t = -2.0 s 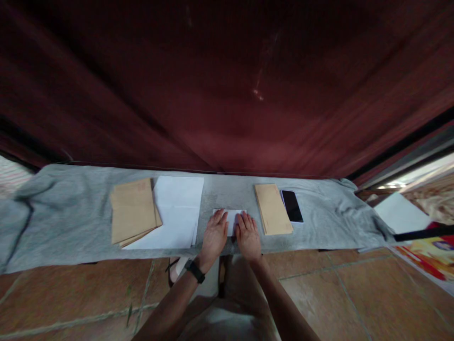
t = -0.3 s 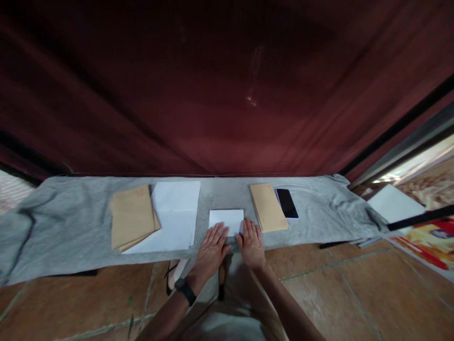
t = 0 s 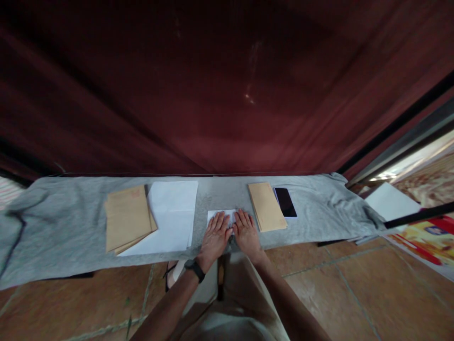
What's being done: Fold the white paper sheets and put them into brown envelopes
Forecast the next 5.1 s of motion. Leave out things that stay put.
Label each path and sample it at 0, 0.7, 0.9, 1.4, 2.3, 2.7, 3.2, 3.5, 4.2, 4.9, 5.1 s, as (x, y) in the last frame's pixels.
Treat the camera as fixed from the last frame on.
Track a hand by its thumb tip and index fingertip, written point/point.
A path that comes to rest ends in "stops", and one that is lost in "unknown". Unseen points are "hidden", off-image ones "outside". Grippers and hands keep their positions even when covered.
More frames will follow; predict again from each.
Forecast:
left hand: (230, 232)/(229, 219) (216, 217)/(219, 211) (215, 211)/(218, 211) (213, 237)/(222, 233) (230, 232)/(232, 220) (229, 232)/(228, 218) (219, 233)/(219, 221) (226, 231)/(227, 218) (229, 235)/(226, 219) (216, 226)/(208, 214) (214, 233)/(208, 221)
right hand: (235, 227)/(234, 215) (240, 213)/(235, 208) (242, 206)/(236, 206) (245, 237)/(237, 234) (235, 232)/(235, 220) (239, 230)/(239, 219) (240, 223)/(239, 213) (237, 227)/(234, 216) stops

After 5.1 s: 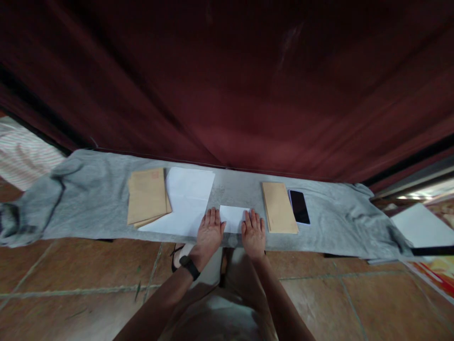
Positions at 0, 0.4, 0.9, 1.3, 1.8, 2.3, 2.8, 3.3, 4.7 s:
folded white paper: (234, 219) (233, 219) (233, 219) (236, 217) (237, 216) (233, 216) (236, 217) (242, 209) (244, 218)
left hand: (224, 224)/(219, 211) (207, 215)/(209, 210) (212, 258)/(209, 264) (239, 230)/(237, 216) (240, 232)/(242, 217) (246, 241)/(247, 222) (246, 241)/(249, 223) (229, 212)/(221, 202) (232, 228)/(231, 231)
right hand: (245, 225)/(246, 212) (245, 224)/(246, 212) (245, 224)/(246, 212) (245, 225)/(247, 213) (249, 228)/(250, 214) (249, 215)/(246, 207) (250, 211)/(246, 212) (257, 213)/(258, 216) (252, 221)/(253, 222)

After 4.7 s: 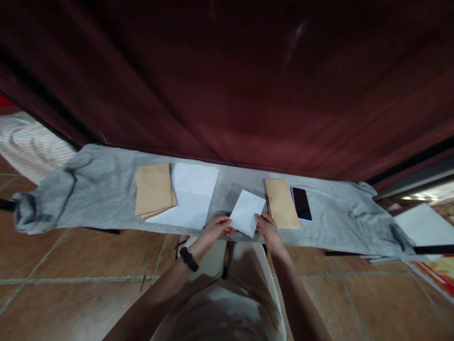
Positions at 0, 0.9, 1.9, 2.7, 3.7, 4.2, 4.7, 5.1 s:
brown envelope: (154, 188) (153, 187) hidden (214, 206) (225, 222) (243, 241) (247, 251) (249, 253)
left hand: (235, 221)/(234, 225) (172, 204)/(172, 195) unknown
right hand: (255, 215)/(255, 216) (252, 211)/(251, 210) (247, 208)/(246, 201) (231, 222)/(228, 219) (257, 225)/(255, 218) (258, 257)/(252, 251) unknown

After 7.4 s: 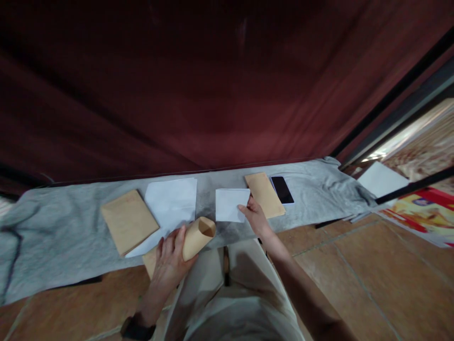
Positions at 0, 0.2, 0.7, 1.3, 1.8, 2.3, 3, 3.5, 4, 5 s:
folded white paper: (232, 205) (230, 214) (231, 212) (235, 212) (231, 216) (230, 222) (229, 227) (234, 226) hidden hidden
brown envelope: (180, 246) (181, 247) (185, 249) (191, 250) (192, 249) (194, 244) (201, 240) (205, 237) (219, 210) (221, 204)
left hand: (194, 250)/(183, 227) (196, 250)/(185, 228) (199, 250)/(189, 230) (204, 254)/(200, 229) (206, 251)/(198, 227) (207, 249)/(199, 226) (212, 247)/(209, 225) (214, 245)/(215, 222) (215, 230)/(202, 208) unknown
right hand: (239, 207)/(239, 204) (238, 214)/(240, 213) (237, 219)/(238, 211) (239, 218)/(241, 214) (232, 227)/(236, 218) (243, 223)/(241, 225) (231, 238)/(231, 245) (236, 235)/(237, 231) (242, 224)/(243, 224) (245, 222)/(243, 215)

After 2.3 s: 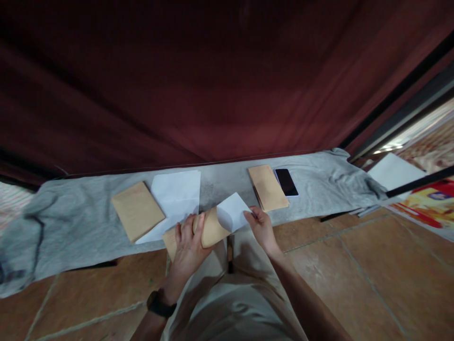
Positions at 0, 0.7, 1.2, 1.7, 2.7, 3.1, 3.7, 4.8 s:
brown envelope: (197, 233) (204, 229) (208, 226) (221, 201) (223, 196) stops
left hand: (210, 238)/(202, 215) (215, 236)/(212, 215) (217, 234)/(218, 212) (217, 220)/(204, 199) unknown
right hand: (245, 213)/(243, 215) (233, 227)/(233, 235) (238, 225)/(239, 221) (244, 214)/(245, 215) (248, 213)/(245, 206) (235, 218)/(231, 206) (234, 217)/(231, 207) (238, 213)/(234, 212)

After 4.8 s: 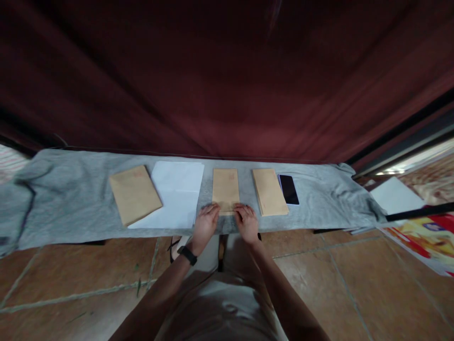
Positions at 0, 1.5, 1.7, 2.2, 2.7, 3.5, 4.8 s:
left hand: (218, 213)/(222, 210) (220, 229)/(223, 215) (219, 229)/(222, 215) (216, 217)/(215, 209) (225, 209)/(222, 196) (217, 213)/(216, 200) (240, 202)/(242, 192)
right hand: (237, 213)/(233, 211) (227, 224)/(226, 213) (225, 224)/(225, 213) (233, 224)/(233, 212) (233, 217)/(232, 208) (233, 219)/(225, 221) (234, 228)/(231, 215)

